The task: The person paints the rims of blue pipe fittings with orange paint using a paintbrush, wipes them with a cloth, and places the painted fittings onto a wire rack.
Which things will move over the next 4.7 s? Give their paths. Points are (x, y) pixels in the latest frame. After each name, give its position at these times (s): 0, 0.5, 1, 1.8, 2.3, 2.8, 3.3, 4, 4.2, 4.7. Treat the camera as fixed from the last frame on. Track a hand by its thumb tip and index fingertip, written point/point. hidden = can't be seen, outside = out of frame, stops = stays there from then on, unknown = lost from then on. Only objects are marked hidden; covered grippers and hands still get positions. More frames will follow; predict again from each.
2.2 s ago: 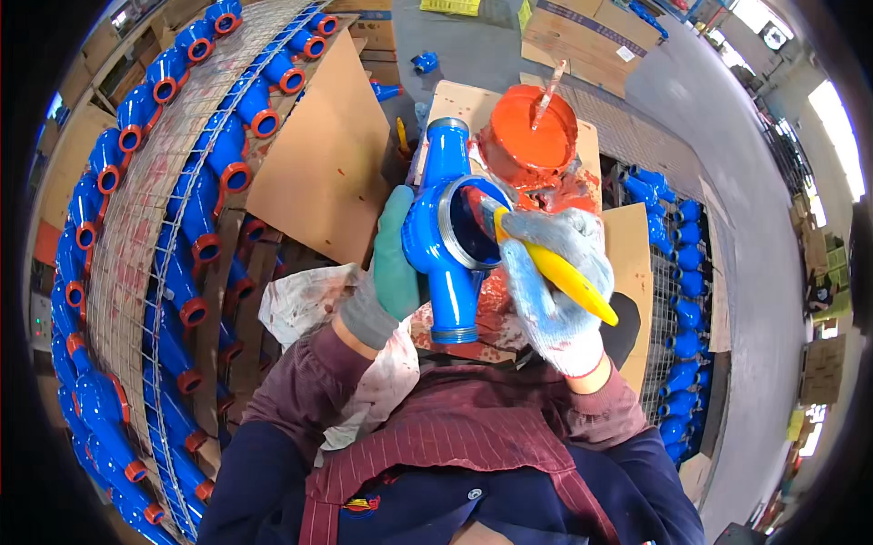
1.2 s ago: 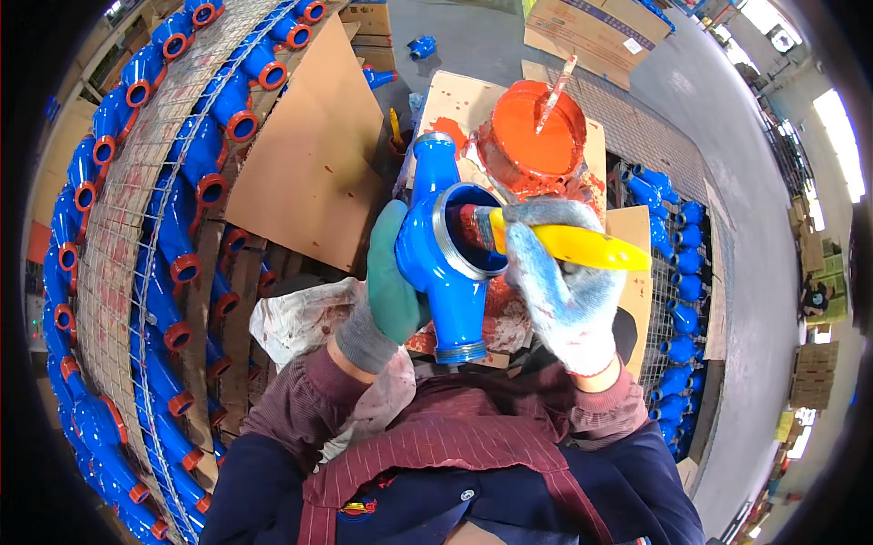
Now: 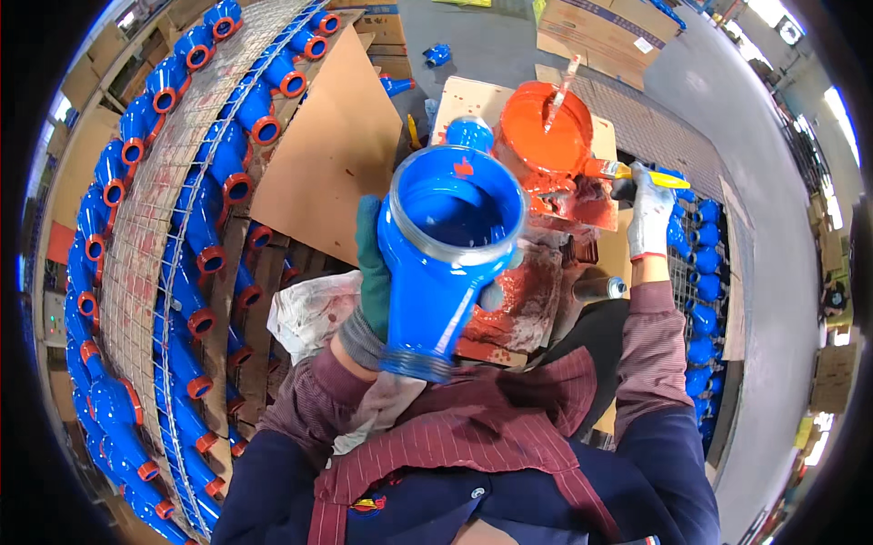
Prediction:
yellow-handled paintbrush: (638, 174) (657, 220) (663, 342) (703, 294) (544, 199) (635, 258) (743, 231) (552, 206) (591, 205) (655, 262)
blue pipe fitting: (447, 238) (505, 332) (504, 285) (495, 317) (484, 321) (491, 330) (642, 215) (519, 333) (521, 324) (528, 310)
left hand: (368, 204)/(466, 212) (480, 354)/(511, 352) (532, 354)/(479, 247) (433, 262)/(504, 272) (472, 370)/(497, 279) (469, 309)/(484, 284) (504, 199)/(582, 153) (510, 372)/(530, 301) (517, 368)/(527, 293) (518, 282)/(525, 256)
right hand: (640, 170)/(630, 183) (668, 206)/(641, 215) (644, 346)/(659, 316) (726, 298)/(708, 285) (535, 202)/(551, 206) (642, 260)/(638, 246) (666, 205)/(653, 182) (548, 223)/(561, 219) (579, 226)/(593, 223) (661, 264)/(657, 254)

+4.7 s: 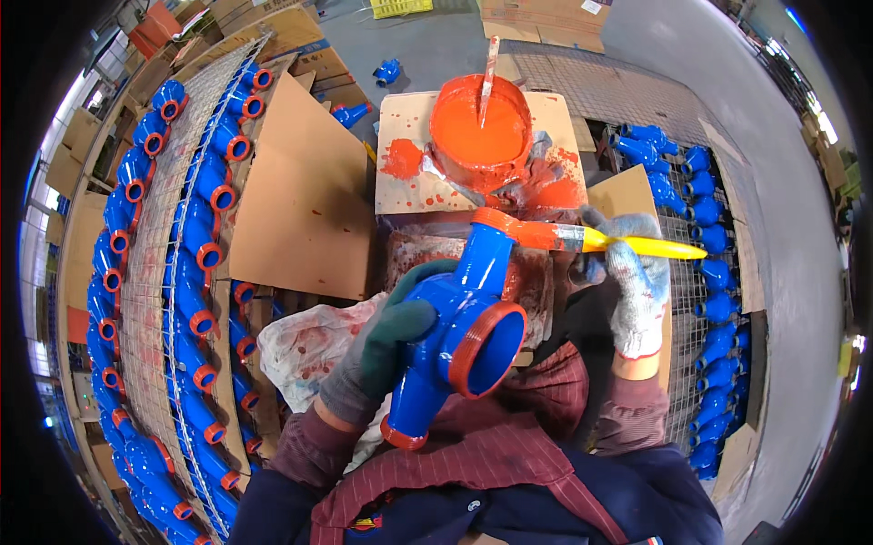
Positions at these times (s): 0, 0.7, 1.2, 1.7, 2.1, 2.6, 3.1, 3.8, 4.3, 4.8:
yellow-handled paintbrush: (603, 241) (663, 248) (636, 349) (538, 434) (652, 374) (561, 411) (568, 397) (249, 410) (146, 434) outside
blue pipe fitting: (457, 327) (442, 309) (415, 342) (401, 343) (376, 311) (364, 234) (315, 253) (184, 541) outside outside
left hand: (426, 305)/(455, 269) (455, 372)/(419, 275) (439, 375)/(372, 336) (441, 364)/(369, 316) (406, 360)/(334, 262) (286, 236)/(346, 184) (230, 267)/(276, 200) outside outside outside
right hand: (608, 243)/(605, 231) (694, 265)/(673, 234) (611, 368)/(641, 282) (490, 442)/(515, 419) (641, 419)/(680, 355) (564, 464)/(590, 394) (595, 424)/(591, 365) (257, 442)/(227, 378) (156, 464)/(123, 407) outside

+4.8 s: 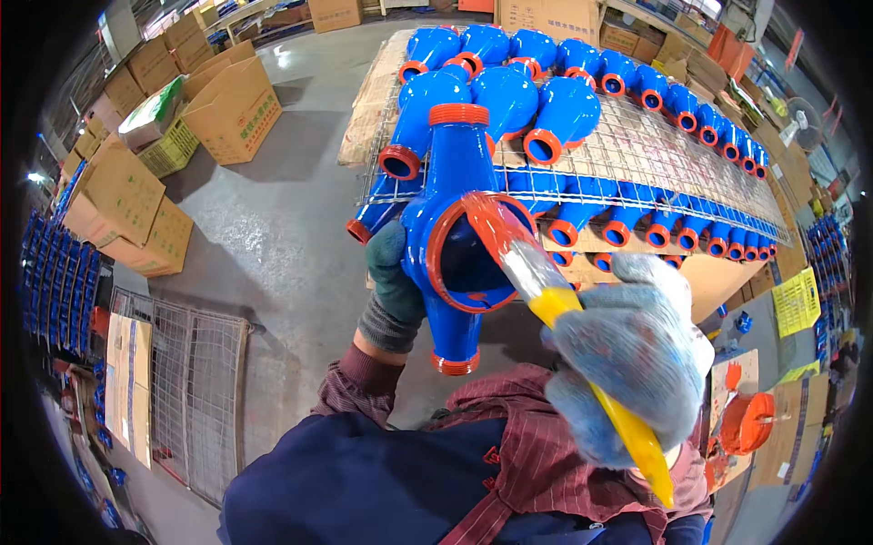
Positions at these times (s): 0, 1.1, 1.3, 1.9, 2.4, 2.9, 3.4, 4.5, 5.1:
yellow-handled paintbrush: (566, 320) (818, 365) (817, 392) hidden outside outside outside (778, 483) (755, 466)
blue pipe fitting: (461, 245) (334, 320) (355, 346) hidden hidden hidden hidden hidden hidden
blue pipe fitting: outside outside outside outside outside outside outside (759, 428) (752, 391)
left hand: (365, 228)/(439, 196) (306, 307)/(329, 294) (335, 328)/(356, 328) (429, 338)/(434, 345) (588, 382)/(577, 383) (663, 358)/(651, 352) (664, 335)/(653, 326) (751, 402)/(747, 452) (761, 361)/(751, 381)
right hand: (546, 384)/(557, 332) (810, 401)/(821, 379) unknown

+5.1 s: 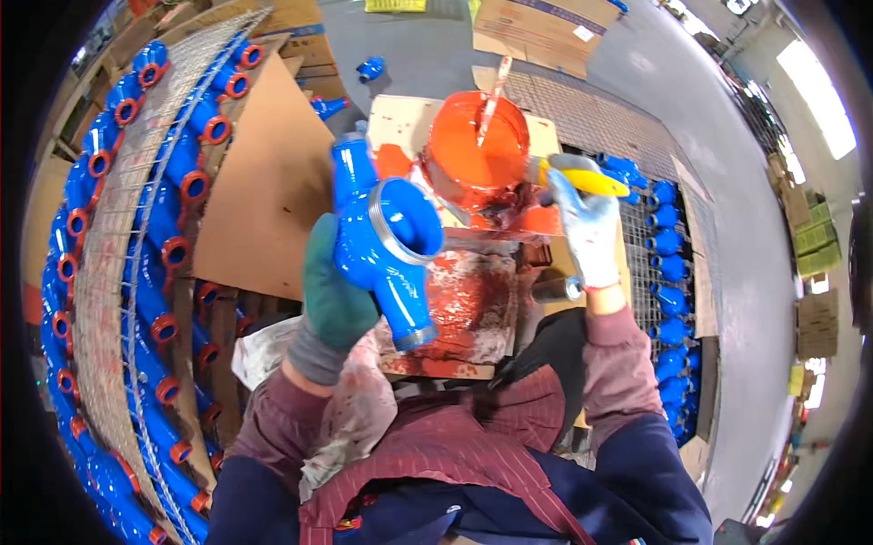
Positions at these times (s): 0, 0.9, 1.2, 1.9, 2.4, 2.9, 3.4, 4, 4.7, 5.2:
yellow-handled paintbrush: (559, 174) (601, 225) (608, 286) (642, 346) (633, 219) (531, 236) (590, 278) (660, 212) (550, 230) (591, 271)
blue pipe fitting: (383, 240) (450, 372) (468, 383) (513, 373) (442, 348) (454, 361) (466, 360) (489, 329) (496, 358) (472, 343)
left hand: (328, 216)/(381, 196) (439, 390)/(441, 363) (446, 392)/(475, 382) (467, 402)/(484, 332) (426, 340)/(432, 287) (447, 403)/(447, 315) (427, 315)/(499, 339) (448, 293)/(473, 266) (487, 391)/(484, 317) (416, 302)/(470, 300)
right hand: (550, 174)/(550, 166) (634, 198)/(600, 199) (584, 303)/(577, 263) (629, 374)/(646, 354) (648, 206)/(620, 199) (518, 255)/(534, 253) (594, 290)/(596, 269) (679, 208)/(663, 197) (538, 253)/(552, 249) (605, 283)/(600, 271)

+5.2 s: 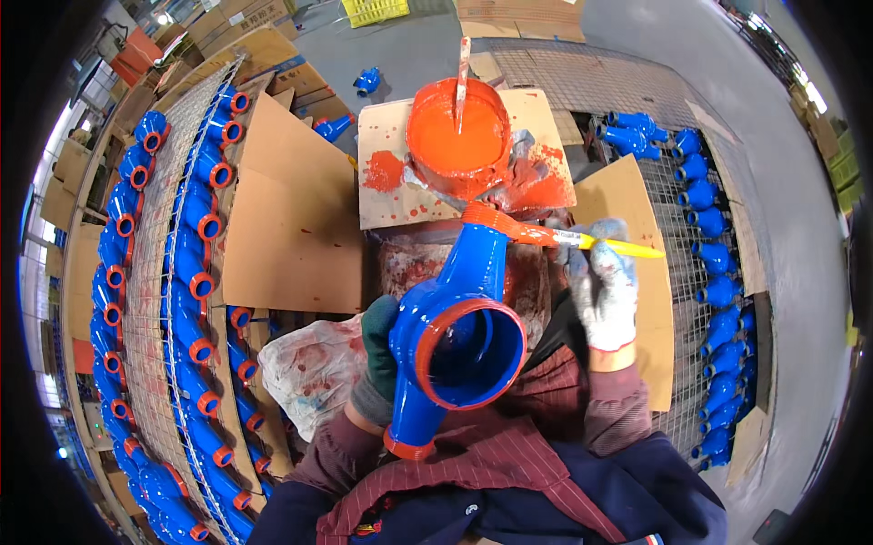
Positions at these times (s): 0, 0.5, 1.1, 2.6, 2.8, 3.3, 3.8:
yellow-handled paintbrush: (580, 240) (639, 236) (644, 335) (457, 419) (381, 430) (271, 393) (186, 453)
blue pipe fitting: (454, 334) (454, 308) (436, 349) (320, 277) (286, 266) (189, 285) (113, 389)
left hand: (389, 299)/(459, 291) (462, 371)/(423, 275) (457, 397)/(398, 332) (281, 249)/(334, 198) (261, 254)/(301, 208) (173, 280)/(204, 221) (104, 367)/(115, 308)
right hand: (596, 250)/(593, 238) (662, 244)/(648, 222) (626, 346)/(651, 285) (442, 451)/(436, 423) (413, 450)/(370, 456) (268, 396)/(257, 381) (199, 453)/(173, 454)

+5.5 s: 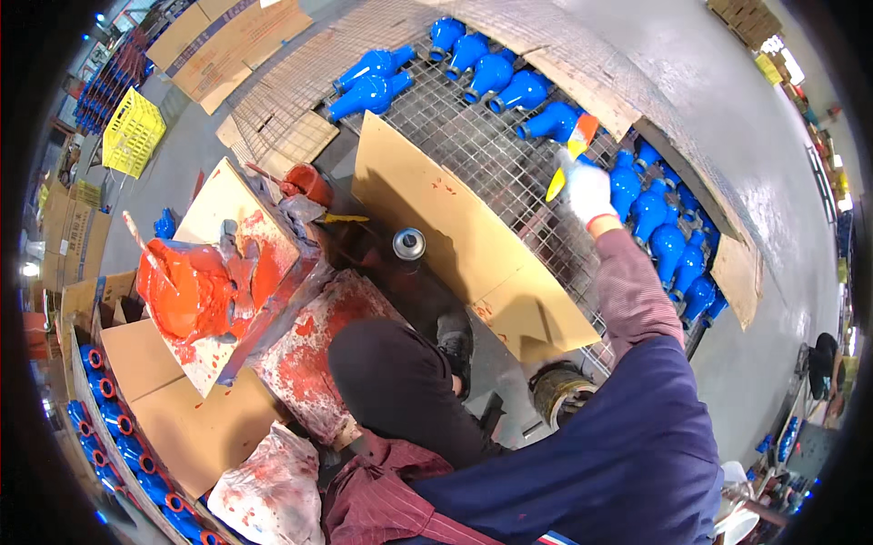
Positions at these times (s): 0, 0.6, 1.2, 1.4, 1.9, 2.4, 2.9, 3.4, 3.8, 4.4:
yellow-handled paintbrush: (570, 157) hidden (172, 370) (180, 311) (410, 219) (193, 398) (238, 530) (186, 497) (191, 503) (364, 179)
blue pipe fitting: hidden hidden (199, 486) (208, 438) (201, 441) (199, 437) (189, 464) (195, 449) (201, 448) (193, 444)
silver spray can: (408, 245) (408, 245) (408, 245) (408, 245) (356, 317) (259, 469) outside (229, 538) (232, 544) (354, 261)

